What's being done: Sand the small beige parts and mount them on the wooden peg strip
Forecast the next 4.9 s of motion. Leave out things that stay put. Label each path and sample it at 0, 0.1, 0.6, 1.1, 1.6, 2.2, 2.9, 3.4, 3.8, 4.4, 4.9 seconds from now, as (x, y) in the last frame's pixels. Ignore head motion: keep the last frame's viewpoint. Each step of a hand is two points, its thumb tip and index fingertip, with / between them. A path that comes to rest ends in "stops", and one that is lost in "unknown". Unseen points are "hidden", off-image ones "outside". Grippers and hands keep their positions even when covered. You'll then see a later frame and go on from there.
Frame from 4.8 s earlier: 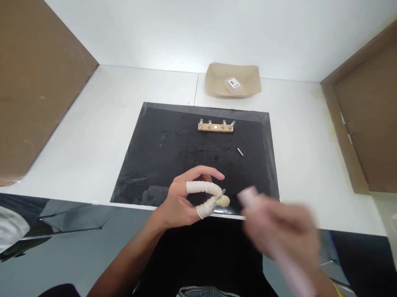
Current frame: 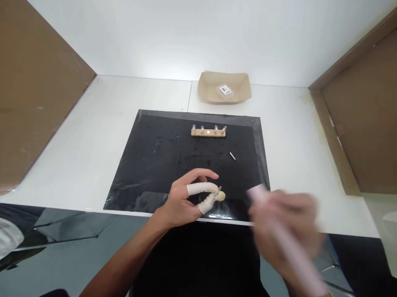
pink pen-shaped tool: (289, 244) (247, 254) (285, 215) (251, 218) (247, 218) (246, 216) (241, 208) (241, 210) stops
small metal peg with nail tip: (218, 191) (219, 192) (212, 160) (209, 131) stops
left hand: (216, 193)/(219, 193) (216, 194)/(220, 194) (208, 163)/(212, 161) (205, 134)/(208, 131) (205, 134)/(207, 123) (212, 139)/(205, 115) (206, 137)/(208, 127) (207, 138)/(211, 127) (205, 137)/(212, 130) (207, 134)/(212, 133) (206, 132)/(210, 128)
right hand: (246, 217)/(242, 217) (247, 217)/(242, 216) (257, 196)/(263, 194) (236, 203)/(235, 200) (235, 203)/(233, 202) (233, 202)/(231, 201) (229, 198)/(229, 196) (229, 200)/(228, 197) (230, 202)/(228, 199) (228, 203)/(225, 199) (229, 202)/(225, 197)

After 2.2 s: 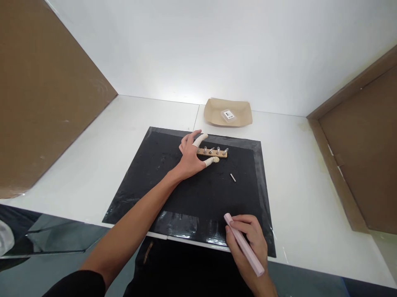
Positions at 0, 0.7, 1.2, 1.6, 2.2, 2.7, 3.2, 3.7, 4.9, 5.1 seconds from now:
pink pen-shaped tool: (244, 244) (240, 235) (240, 237) (240, 240) (239, 240) stops
left hand: (214, 159)/(210, 137) (209, 157)/(212, 147) (209, 157)/(214, 148) (208, 157)/(215, 150) (211, 154)/(215, 152) (209, 152)/(214, 148) (210, 150)/(210, 151) (211, 150)/(209, 151) (213, 151)/(215, 148) (212, 152)/(214, 147)
right hand: (232, 227)/(230, 226) (228, 222)/(228, 219) (228, 224)/(227, 220) (229, 226)/(227, 223) (227, 228)/(224, 223) stops

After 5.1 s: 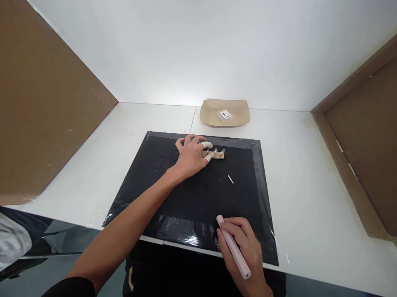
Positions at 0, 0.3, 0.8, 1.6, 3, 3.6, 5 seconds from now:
pink pen-shaped tool: (234, 247) (234, 247) (234, 246) (261, 251) outside outside (294, 261)
left hand: (209, 154)/(211, 149) (208, 153)/(211, 149) (204, 152)/(208, 151) (144, 153)/(197, 138) (162, 159)/(206, 148) (171, 167)/(214, 156) (193, 181)/(199, 160)
right hand: (224, 232)/(219, 227) (224, 231)/(219, 227) (224, 230)/(219, 226) (240, 234)/(244, 222) outside outside (268, 255)/(274, 240)

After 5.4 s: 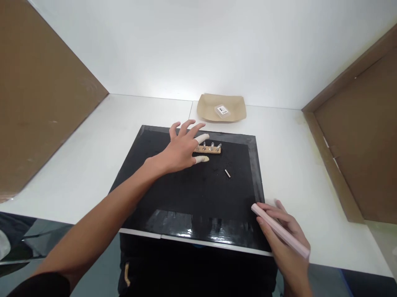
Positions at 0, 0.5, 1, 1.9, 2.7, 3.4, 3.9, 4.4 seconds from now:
pink pen-shaped tool: (280, 230) (283, 229) (282, 230) (282, 229) (274, 226) (290, 227) (285, 222) (284, 223)
small metal peg with nail tip: (212, 147) (212, 147) (213, 147) (212, 175) (199, 192) (201, 191) (212, 187) (212, 187)
left hand: (206, 158)/(211, 139) (207, 149)/(210, 147) (206, 149)/(211, 150) (208, 175)/(208, 177) (196, 198)/(200, 186) (198, 191)/(202, 192) (211, 189)/(213, 190) (210, 187)/(212, 190)
right hand: (259, 220)/(266, 216) (262, 217)/(269, 213) (261, 218)/(268, 213) (261, 218)/(268, 212) (257, 215)/(263, 209) (268, 214)/(277, 205) (265, 208)/(273, 203) (264, 210)/(270, 204)

